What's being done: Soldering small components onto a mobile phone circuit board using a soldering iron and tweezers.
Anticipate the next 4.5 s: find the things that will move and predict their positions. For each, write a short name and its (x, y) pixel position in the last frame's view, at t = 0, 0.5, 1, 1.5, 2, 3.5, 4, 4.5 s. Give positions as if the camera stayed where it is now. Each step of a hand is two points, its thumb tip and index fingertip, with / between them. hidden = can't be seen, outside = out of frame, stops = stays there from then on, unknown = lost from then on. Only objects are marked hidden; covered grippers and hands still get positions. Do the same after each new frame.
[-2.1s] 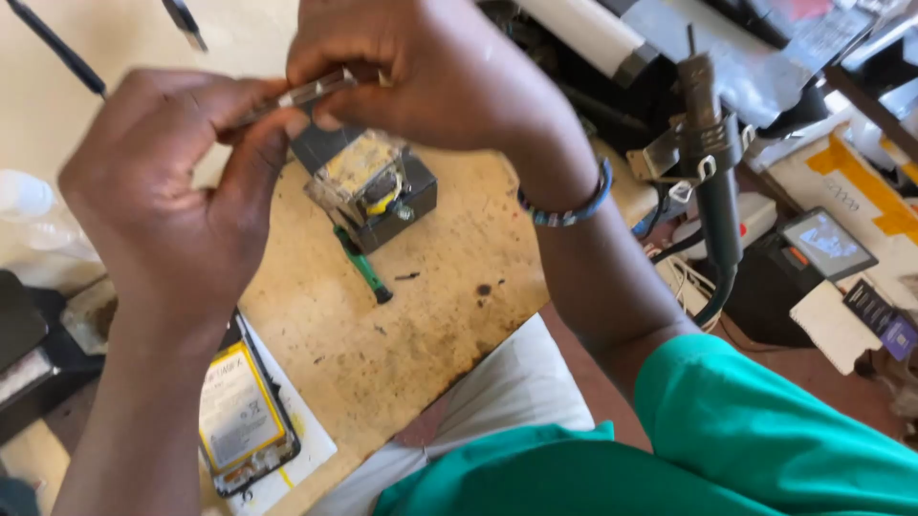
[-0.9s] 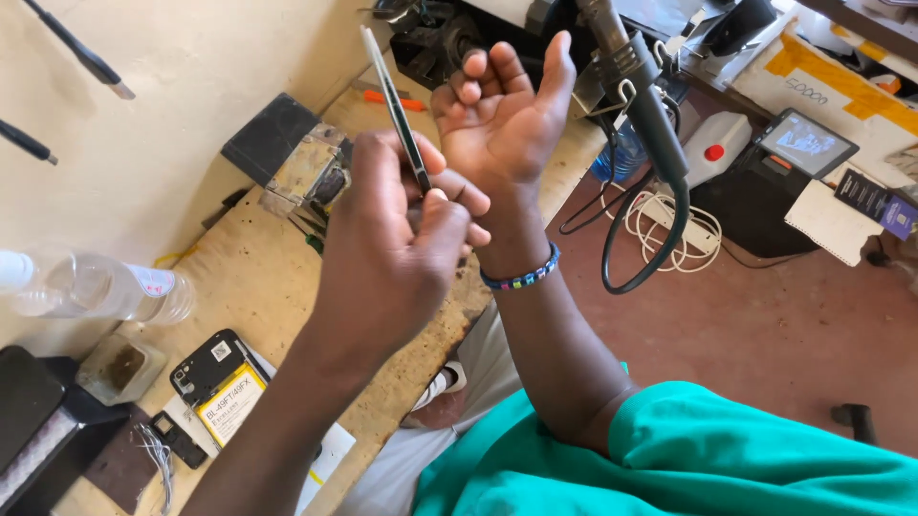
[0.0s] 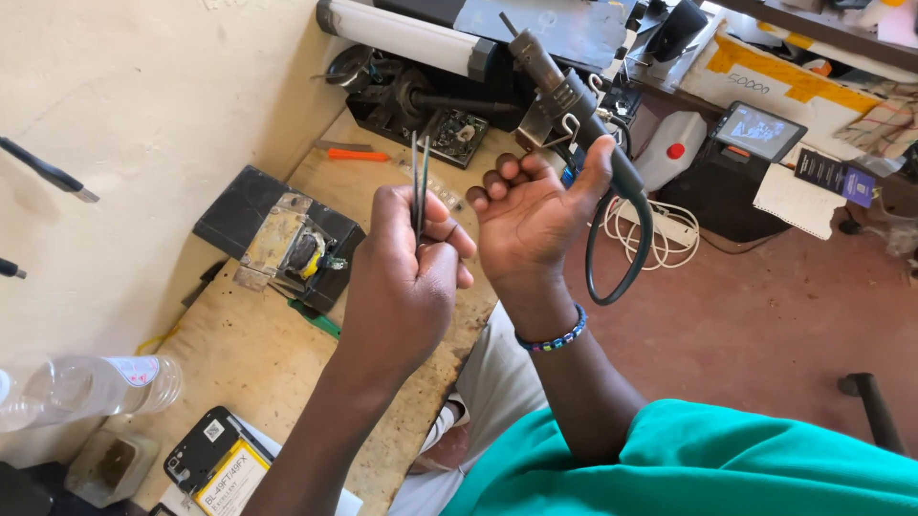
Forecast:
metal tweezers: (419, 193) (437, 196) (502, 206) (493, 209) (454, 210) (240, 394) (268, 413) (187, 374)
black hot air soldering gun: (577, 112) (583, 112) (585, 117) (590, 113) (608, 92) hidden (387, 124) (367, 147)
left hand: (437, 249)/(438, 227) (443, 251)/(452, 228) (494, 259)/(505, 240) (490, 262)/(498, 244) (452, 267)/(465, 243) (231, 382)/(198, 388) (269, 415)/(262, 416) (220, 383)/(214, 368)
right hand: (616, 148)/(533, 170) (633, 116)/(577, 143) (633, 114)/(580, 141) (643, 108)/(607, 150) (646, 102)/(614, 115) unknown

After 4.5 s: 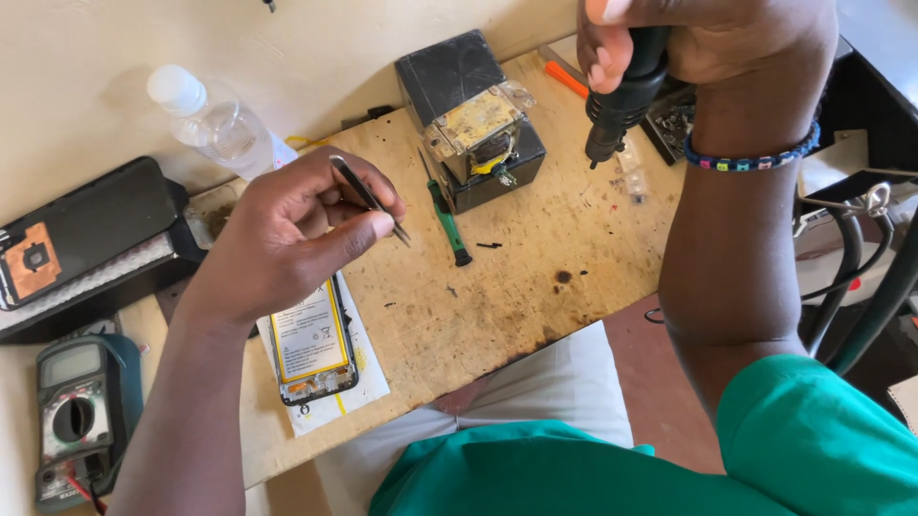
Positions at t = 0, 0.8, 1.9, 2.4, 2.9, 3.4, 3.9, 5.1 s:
metal tweezers: (367, 198) (393, 246) (463, 227) (460, 229) (461, 222) (463, 221) (466, 225) (452, 252)
black hot air soldering gun: (614, 83) (552, 123) (542, 122) (544, 121) (537, 122) stops
left hand: (386, 225)/(391, 209) (412, 258)/(390, 255) (460, 236)/(444, 248) (458, 241)/(458, 234) (458, 230)/(459, 235) (460, 230)/(454, 241) (461, 233)/(465, 232) (469, 240)/(470, 244)

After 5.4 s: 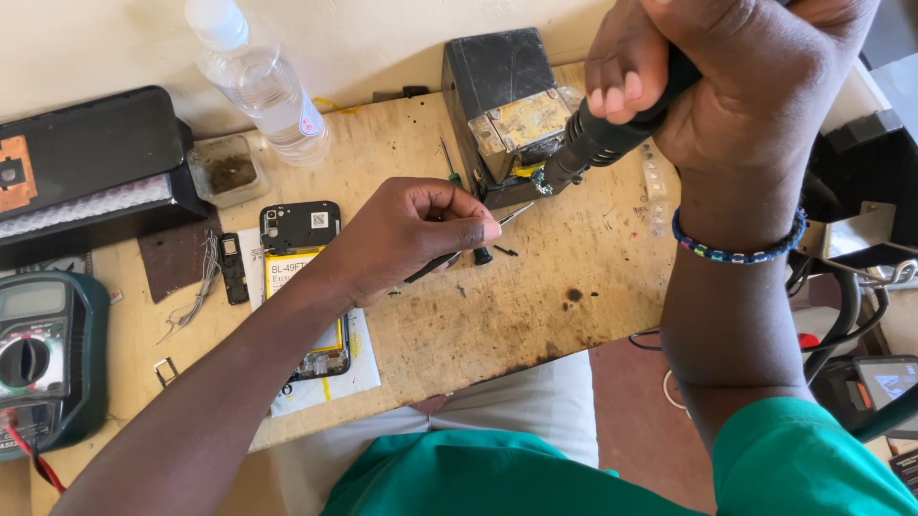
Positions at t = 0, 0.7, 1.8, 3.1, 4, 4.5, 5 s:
right hand: outside/(666, 56) outside/(659, 63) outside/(655, 72) outside/(655, 68) outside/(651, 72) stops

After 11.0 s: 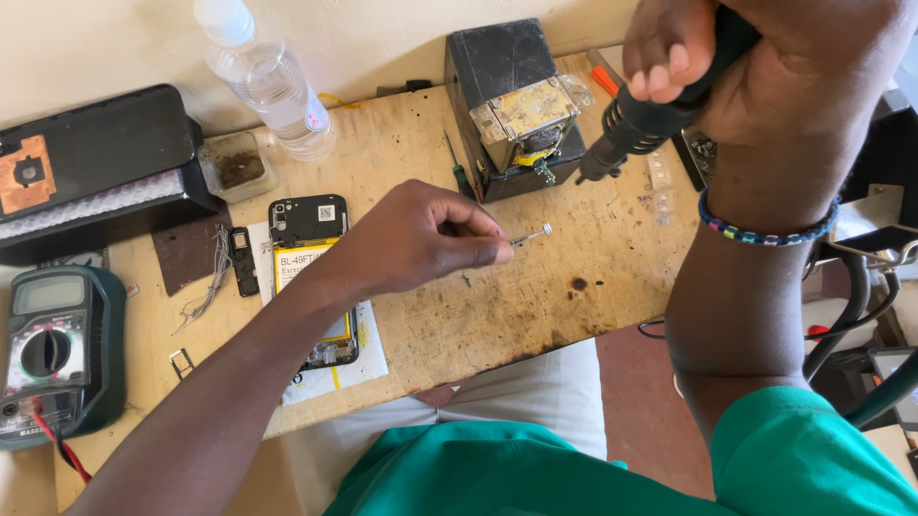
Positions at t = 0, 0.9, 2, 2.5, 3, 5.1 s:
metal tweezers: (505, 245) (494, 265) (495, 292) (503, 286) (492, 284) hidden
black hot air soldering gun: hidden (682, 98) (693, 92) hidden hidden outside
tiny silver charging port: (546, 228) (534, 257) (525, 267) (525, 267) (525, 267) hidden
left hand: (509, 251)/(508, 253) (492, 287)/(507, 260) (487, 306)/(517, 283) (495, 296)/(513, 286) (485, 292)/(492, 279) outside/(893, 161)

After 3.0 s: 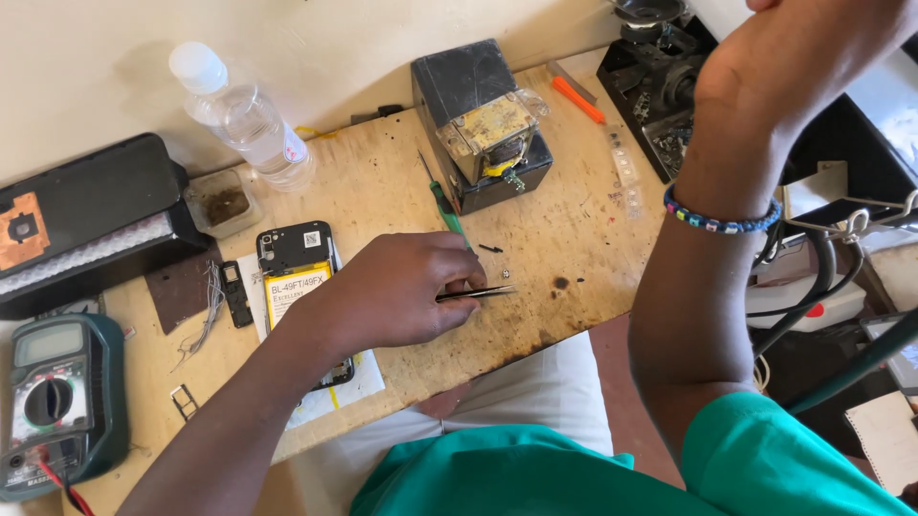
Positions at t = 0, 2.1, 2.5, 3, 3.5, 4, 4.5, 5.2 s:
metal tweezers: (470, 294) hidden hidden hidden (502, 321) stops
black hot air soldering gun: hidden outside outside outside (895, 159) (821, 102) (870, 167) (909, 213)
left hand: (471, 302)/(477, 290) (869, 103)/(822, 145) outside outside (881, 191)/(897, 187) (766, 172)/(765, 191) (786, 202)/(779, 208) (843, 223)/(861, 171)

